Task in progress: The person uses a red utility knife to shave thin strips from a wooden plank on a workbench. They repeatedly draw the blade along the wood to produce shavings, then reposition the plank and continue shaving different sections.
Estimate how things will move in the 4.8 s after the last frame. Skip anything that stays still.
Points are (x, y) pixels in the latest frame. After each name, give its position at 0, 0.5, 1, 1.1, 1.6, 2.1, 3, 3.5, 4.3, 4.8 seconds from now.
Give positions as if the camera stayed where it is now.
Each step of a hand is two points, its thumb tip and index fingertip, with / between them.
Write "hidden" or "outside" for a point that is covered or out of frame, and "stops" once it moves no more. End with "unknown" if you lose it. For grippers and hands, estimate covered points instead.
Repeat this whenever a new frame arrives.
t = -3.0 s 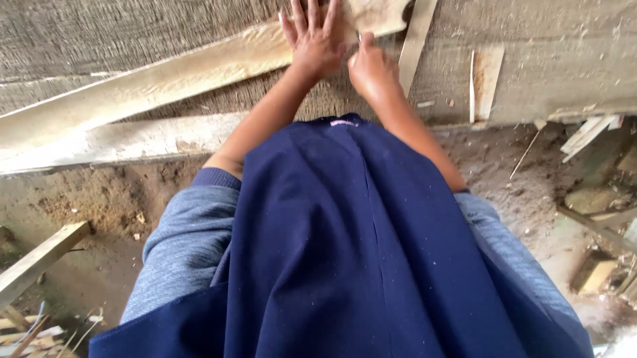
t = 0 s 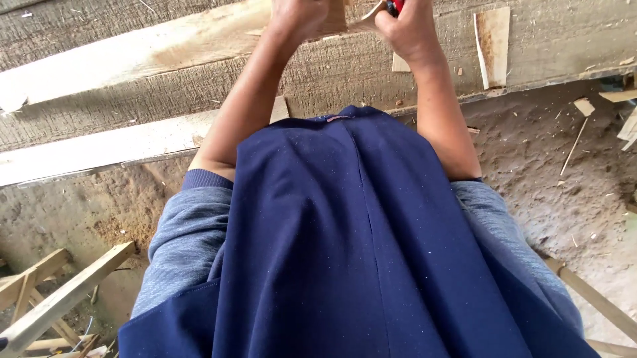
red utility knife: hidden hidden outside outside (402, 19) (387, 36) (388, 17) (416, 2) (364, 38) (405, 5)
narrow wooden guide slat: (401, 62) (401, 62) outside outside (398, 20) (380, 26) (364, 29) (365, 29) (362, 16) (365, 26)

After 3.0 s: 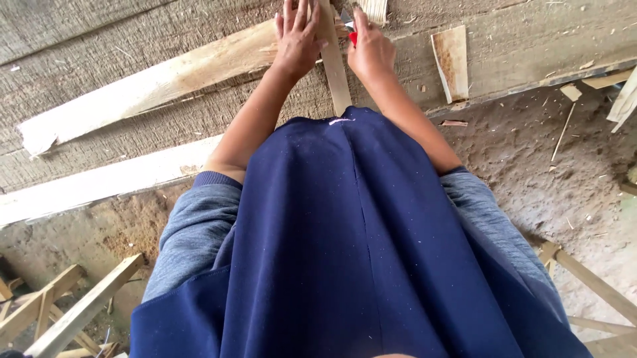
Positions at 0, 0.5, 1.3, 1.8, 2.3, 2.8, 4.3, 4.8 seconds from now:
red utility knife: (353, 37) (377, 23) (334, 58) (366, 28) (349, 31) (345, 32) (351, 66) (346, 32)
long wide wood veneer plank: (181, 77) (180, 74) (183, 73) (182, 75) (178, 76) (175, 78) (175, 80) (168, 80)
narrow wooden guide slat: (331, 52) (333, 50) (328, 38) (333, 48) (334, 46) (333, 51) (330, 42) (328, 32)
short ragged veneer offcut: (373, 10) (395, 4) stops
left hand: (325, 39)/outside (323, 39)/outside (315, 43)/(315, 1) (328, 45)/outside (334, 51)/outside (307, 41)/(318, 0) (337, 58)/(319, 1) (330, 50)/outside
right hand: (356, 43)/(358, 12) (374, 27)/(379, 8) (325, 68)/(339, 26) (357, 32)/(359, 10) (342, 32)/(348, 15) (333, 29)/(344, 6) (326, 52)/(348, 32) (333, 21)/(344, 3)

